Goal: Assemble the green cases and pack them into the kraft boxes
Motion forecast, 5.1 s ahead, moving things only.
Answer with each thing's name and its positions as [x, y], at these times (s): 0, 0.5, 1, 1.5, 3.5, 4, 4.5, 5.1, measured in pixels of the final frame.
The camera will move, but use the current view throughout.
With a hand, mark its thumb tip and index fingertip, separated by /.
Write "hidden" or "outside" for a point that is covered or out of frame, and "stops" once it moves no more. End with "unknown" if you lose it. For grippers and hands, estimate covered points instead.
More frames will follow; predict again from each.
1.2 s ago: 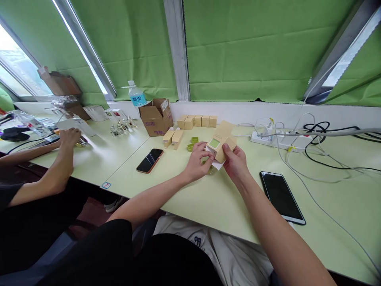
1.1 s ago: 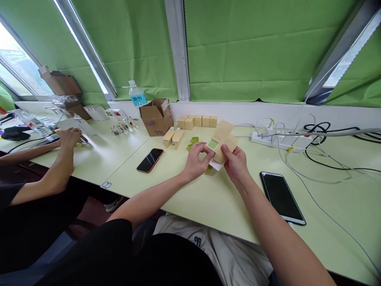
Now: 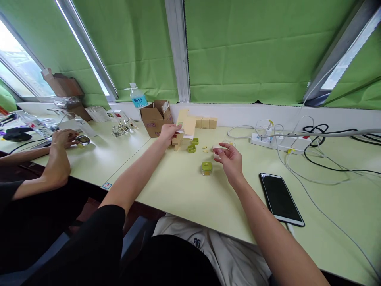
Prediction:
kraft box with window insert: [186, 125] [174, 131] [172, 128] stops
green case shell: [207, 166] [207, 166] [207, 166] [207, 166] [208, 168] [207, 162] [201, 160] [205, 159]
clear plastic case cover: [207, 172] [207, 172] [207, 172] [208, 171] [233, 154] [230, 154] hidden hidden
small white ball: hidden hidden hidden hidden hidden [209, 165] [204, 160] [209, 157]
left hand: [186, 125]/[180, 128] [171, 132]/[167, 132] [168, 129]/[166, 126] [211, 175]/[214, 165] [213, 161]/[209, 165] [211, 154]/[209, 158] [206, 154]/[206, 158] [210, 153]/[213, 150]
right hand: [216, 147]/[219, 145] [216, 147]/[218, 146] [218, 149]/[219, 148] [221, 166]/[214, 157] [229, 155]/[236, 149] [227, 152]/[233, 146] [207, 162]/[200, 156] [206, 159]/[206, 153]

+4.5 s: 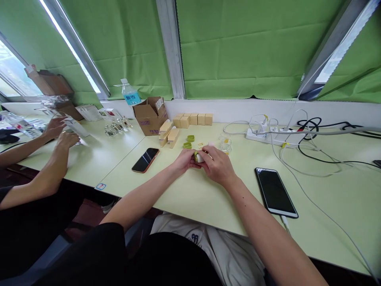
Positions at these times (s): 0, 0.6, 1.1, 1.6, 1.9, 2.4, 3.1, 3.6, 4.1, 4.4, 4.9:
green case shell: [196, 157] [200, 156] [202, 158] [199, 161] [195, 163] [195, 163] [195, 163] [195, 163] [196, 162] [198, 155] [202, 153]
small white ball: [199, 157] [204, 153] [207, 151] [210, 146] [209, 149] [211, 135] stops
left hand: [202, 151]/[202, 155] [205, 150]/[209, 146] [204, 147]/[206, 156] [204, 161]/[207, 160] [210, 154]/[210, 147] [212, 136]/[213, 135] [215, 141]/[214, 136] [203, 137]/[206, 134] [193, 167]/[199, 157] [200, 163]/[200, 150] [199, 152]/[202, 151]
right hand: [202, 158]/[196, 153] [202, 155]/[201, 150] [205, 154]/[204, 148] [212, 151]/[211, 142] [210, 154]/[210, 143] [206, 160]/[208, 165] [202, 164]/[206, 168] [209, 160]/[211, 165] [208, 163]/[206, 164] [205, 158]/[201, 157] [207, 154]/[202, 152]

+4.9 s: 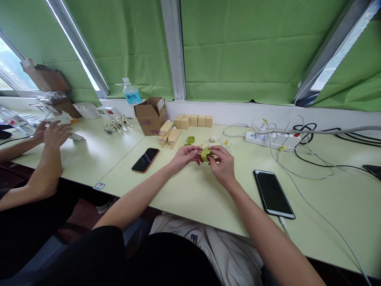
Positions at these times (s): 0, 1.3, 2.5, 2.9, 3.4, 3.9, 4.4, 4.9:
left hand: [201, 153]/[203, 152] [206, 156]/[200, 158] [202, 150]/[202, 150] [202, 151]/[201, 153] [203, 152]/[202, 155] [203, 151]/[201, 152] [203, 154]/[205, 144] [207, 165]/[206, 151]
right hand: [208, 155]/[203, 154] [209, 158]/[203, 158] [205, 158]/[205, 146] [206, 158]/[204, 146] [205, 160]/[203, 147] [204, 158]/[203, 146] [204, 158]/[207, 146] [208, 156]/[205, 156]

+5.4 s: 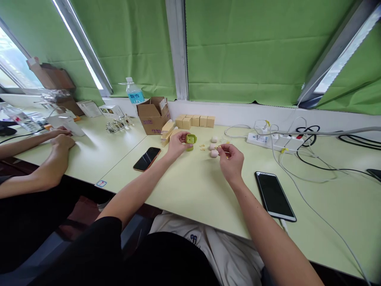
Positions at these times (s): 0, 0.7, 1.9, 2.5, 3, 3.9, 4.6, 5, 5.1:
green case shell: [190, 139] [188, 151] [189, 152] [189, 152] [189, 152] [189, 152] hidden hidden hidden
kraft box with window insert: [186, 123] [186, 123] [186, 123] [186, 123] [189, 121] [199, 116] [214, 149] [209, 150] [210, 151]
left hand: [195, 146]/[192, 136] [190, 156]/[189, 149] [204, 142]/[203, 141] [192, 129]/[190, 120] [190, 128]/[189, 120] [197, 121]/[196, 110] [199, 144]/[202, 136] [206, 147]/[198, 140] [210, 152]/[200, 142]
right hand: [219, 145]/[219, 148] [213, 153]/[215, 153] [209, 162]/[206, 165] [206, 165]/[204, 167] [205, 165]/[204, 167] [211, 158]/[209, 157] [205, 157]/[207, 141] [198, 162]/[210, 141] [199, 162]/[210, 141]

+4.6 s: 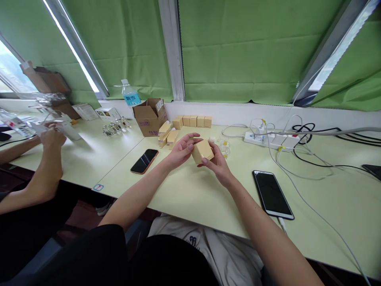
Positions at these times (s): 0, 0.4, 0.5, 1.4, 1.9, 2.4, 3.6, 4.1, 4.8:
kraft box with window insert: [202, 152] [201, 152] [202, 152] [202, 156] [199, 159] [206, 151] [209, 152] [209, 151] [222, 141]
green case with clear cover: hidden hidden hidden hidden hidden hidden [203, 150] [201, 148] [205, 170]
left hand: [195, 145]/[199, 136] [203, 148]/[195, 141] [206, 153]/[197, 143] [203, 156]/[200, 146] [194, 161]/[197, 149] [188, 149]/[199, 149] [199, 151]/[200, 147] [199, 145]/[195, 148] [209, 164]/[204, 165]
right hand: [202, 158]/[204, 142] [195, 163]/[207, 141] [196, 163]/[206, 142] [203, 163]/[200, 147] [202, 166]/[197, 154] [206, 157]/[211, 146] [209, 157]/[210, 146] [208, 156]/[210, 144] [222, 144]/[231, 137]

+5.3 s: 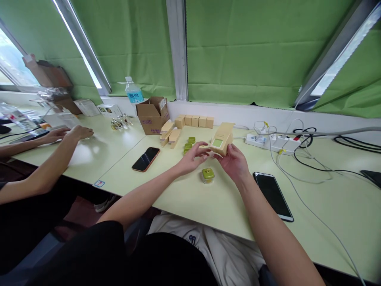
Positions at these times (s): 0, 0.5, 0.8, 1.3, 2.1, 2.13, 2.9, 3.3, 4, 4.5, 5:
kraft box with window insert: [221, 140] [214, 141] [214, 143] [214, 142] [220, 141] [220, 141] [219, 143] [218, 148] [213, 154] [187, 123] [180, 123]
left hand: [210, 159]/[210, 147] [210, 155]/[209, 139] [210, 155]/[209, 141] [207, 163]/[206, 143] [203, 156]/[209, 149] [203, 156]/[209, 149] [209, 155]/[206, 158] [208, 150]/[201, 149] [209, 153]/[198, 159] [182, 124]/[176, 131] [178, 123]/[172, 125]
right hand: [227, 143]/[221, 142] [217, 148]/[215, 142] [216, 150]/[215, 143] [214, 151]/[216, 142] [222, 144]/[219, 142] [222, 144]/[218, 142] [218, 145]/[220, 143] [216, 147]/[221, 144] [218, 144]/[218, 145] stops

